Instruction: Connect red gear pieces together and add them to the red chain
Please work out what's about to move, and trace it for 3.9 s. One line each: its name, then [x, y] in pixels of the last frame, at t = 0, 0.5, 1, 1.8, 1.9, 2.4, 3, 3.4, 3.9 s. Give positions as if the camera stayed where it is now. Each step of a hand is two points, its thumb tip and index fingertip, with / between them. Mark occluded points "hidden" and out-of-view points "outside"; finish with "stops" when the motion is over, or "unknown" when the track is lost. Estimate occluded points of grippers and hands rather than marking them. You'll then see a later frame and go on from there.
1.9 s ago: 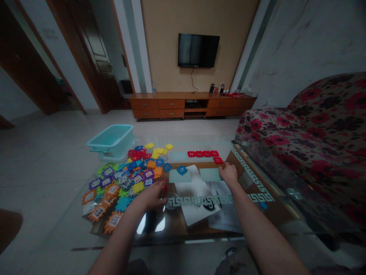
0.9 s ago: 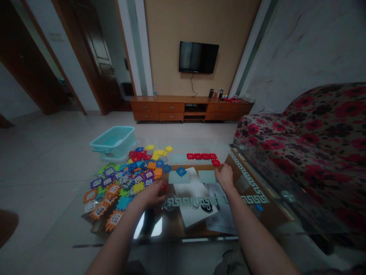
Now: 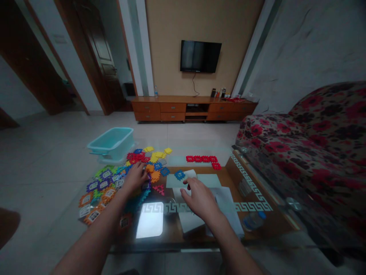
red gear piece: [140, 158] [140, 157] [141, 156] [141, 156] [142, 155] [141, 157] [163, 171] [180, 190] [185, 183]
red gear piece: [132, 157] [132, 157] [132, 157] [137, 157] [138, 157] [137, 158] [153, 169] [168, 190] [159, 190]
left hand: [146, 172]/[147, 167] [141, 164]/[147, 157] [141, 163]/[145, 161] [143, 155]/[137, 157] [145, 157]/[137, 157] [142, 160]/[137, 157] [163, 178]/[160, 166] [181, 200]/[177, 183] [162, 189]/[167, 188]
right hand: [184, 189]/[184, 186] [184, 187]/[184, 184] [184, 188]/[185, 185] [185, 191]/[186, 188] [186, 191]/[186, 188] [186, 191]/[186, 188] [182, 185]/[182, 183] stops

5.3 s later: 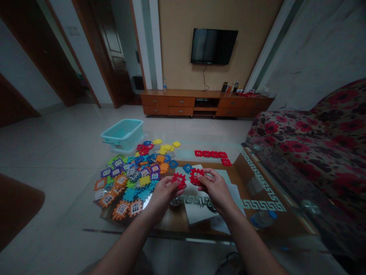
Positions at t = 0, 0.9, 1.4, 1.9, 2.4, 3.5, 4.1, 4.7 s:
red gear piece: [197, 177] [192, 176] [188, 178] [186, 178] [187, 177] [184, 182] stops
left hand: [182, 180]/[178, 180] [183, 182]/[183, 174] [187, 188]/[187, 176] [186, 187]/[187, 176] [183, 179]/[188, 176] [185, 187]/[182, 178] [179, 183]/[183, 181] [180, 182]/[185, 183]
right hand: [196, 174]/[201, 174] [195, 176]/[195, 171] [192, 179]/[192, 174] [193, 178]/[193, 174] [192, 178]/[194, 173] [187, 182]/[188, 179] [187, 194]/[185, 176] [189, 193]/[187, 179]

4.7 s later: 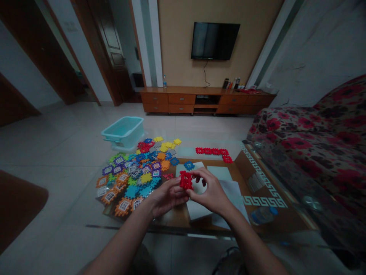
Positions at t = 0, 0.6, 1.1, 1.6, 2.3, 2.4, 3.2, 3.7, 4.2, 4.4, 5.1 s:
left hand: [182, 179]/[186, 180] [182, 181]/[183, 181] [182, 184]/[184, 183] [182, 185]/[184, 186] [187, 188]/[189, 183] [187, 187]/[189, 186] [187, 188]/[190, 191] [188, 191]/[191, 192] [188, 192]/[190, 193] [187, 192]/[188, 192] [182, 182]/[185, 183]

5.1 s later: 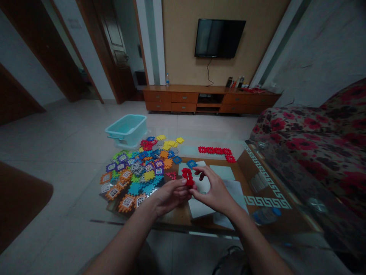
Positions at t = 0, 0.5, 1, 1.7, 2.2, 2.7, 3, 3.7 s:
red gear piece: [188, 178] [181, 168] [183, 169] [184, 169] [187, 167] [211, 155] [221, 159] [221, 157]
red gear piece: [186, 179] [179, 169] [181, 170] [182, 170] [186, 168] [211, 156] [221, 159] [221, 159]
left hand: [186, 180]/[189, 182] [182, 173]/[184, 173] [185, 175]/[185, 174] [186, 176]/[186, 174] [189, 179]/[188, 173] [188, 176]/[186, 171] [188, 176]/[186, 170] [190, 177]/[190, 172]
right hand: [194, 188]/[194, 171] [186, 179]/[188, 177] [186, 180]/[186, 177] [186, 179]/[187, 176] [189, 175]/[190, 173] [211, 160]/[213, 162] [220, 163]/[224, 164] [221, 162]/[225, 164]

